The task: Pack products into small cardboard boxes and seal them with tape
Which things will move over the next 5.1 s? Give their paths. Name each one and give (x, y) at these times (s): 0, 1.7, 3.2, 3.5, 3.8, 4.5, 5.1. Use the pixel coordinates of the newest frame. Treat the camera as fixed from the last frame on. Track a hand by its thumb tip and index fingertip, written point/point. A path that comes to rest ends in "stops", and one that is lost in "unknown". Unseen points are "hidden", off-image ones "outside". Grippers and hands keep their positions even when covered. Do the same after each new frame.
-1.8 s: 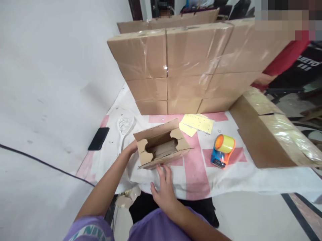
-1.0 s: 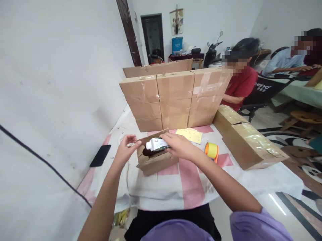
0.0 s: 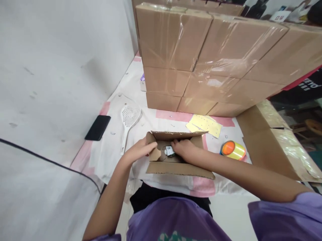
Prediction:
small cardboard box: (179, 155) (185, 146) (173, 150) stops
orange and blue tape dispenser: (233, 151) (233, 151) (248, 203) (255, 203) (276, 211) (302, 232) (285, 234)
right hand: (179, 148)/(174, 145) (212, 156)/(204, 149) (257, 210)/(239, 182) (276, 211)/(245, 181) (301, 226)/(257, 197) outside/(302, 206) (314, 227)/(281, 204)

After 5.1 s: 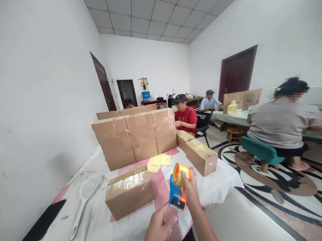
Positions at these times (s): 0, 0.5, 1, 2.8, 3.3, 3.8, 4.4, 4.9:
small cardboard box: (130, 193) (130, 193) (130, 193) (130, 193) (130, 193) (130, 193) (130, 193) (133, 186)
orange and blue tape dispenser: (180, 185) (179, 186) (178, 188) (180, 205) (182, 169) (176, 175) stops
right hand: (181, 170)/(179, 173) (182, 172)/(179, 174) (180, 173)/(177, 175) (193, 187)/(184, 197) (183, 161)/(180, 159) (176, 168)/(179, 165) (133, 185)/(134, 190) (124, 172)/(130, 174)

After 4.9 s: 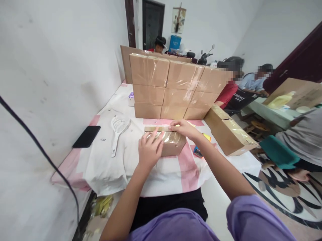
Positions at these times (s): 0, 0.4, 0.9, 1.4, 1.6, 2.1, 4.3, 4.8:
small cardboard box: (165, 141) (164, 140) (160, 143) (216, 166) (267, 183) (250, 161) (240, 141) (240, 141)
small cardboard box: hidden hidden hidden hidden hidden hidden (122, 87) (142, 116)
purple pouch: (131, 96) (131, 96) hidden hidden hidden hidden (111, 93) (120, 100)
left hand: (162, 142)/(164, 134) (162, 145)/(164, 140) (166, 153)/(174, 147) (233, 178)/(236, 180) (276, 187)/(289, 192) (253, 161)/(262, 162) (114, 94)/(108, 94) unknown
right hand: (168, 128)/(170, 132) (178, 123)/(181, 117) (175, 161)/(182, 133) (235, 190)/(260, 170) (286, 202)/outside (257, 171)/(283, 170) (114, 94)/(118, 84) (144, 137)/(136, 119)

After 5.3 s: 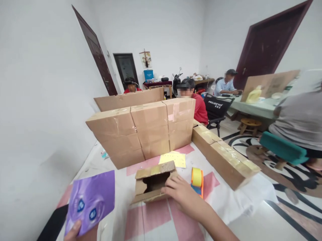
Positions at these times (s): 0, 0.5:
purple pouch: (92, 201) (117, 190)
left hand: (87, 211)/(90, 198) (109, 198)/(107, 187)
right hand: (177, 194)/(161, 193) (174, 201)/(165, 193)

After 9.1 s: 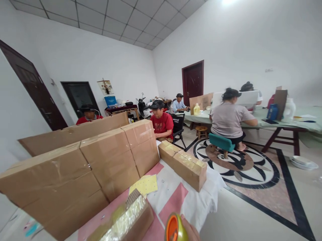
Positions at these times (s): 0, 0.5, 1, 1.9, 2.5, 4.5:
small cardboard box: (126, 222) (126, 222) (126, 222) (126, 222) (122, 226) (215, 193)
orange and blue tape dispenser: hidden (181, 199) (170, 199) (169, 196) stops

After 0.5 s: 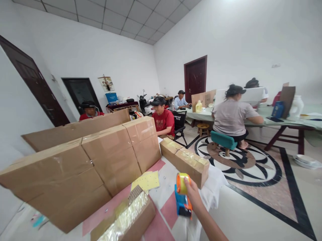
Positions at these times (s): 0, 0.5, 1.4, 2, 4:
small cardboard box: (126, 220) (126, 220) (126, 220) (126, 219) (218, 189)
orange and blue tape dispenser: (183, 194) (172, 194) (171, 191) stops
right hand: (185, 175)/(182, 181) (169, 180)/(173, 179) (130, 207)/(132, 215) (127, 209)/(130, 216) (222, 202)/(236, 183)

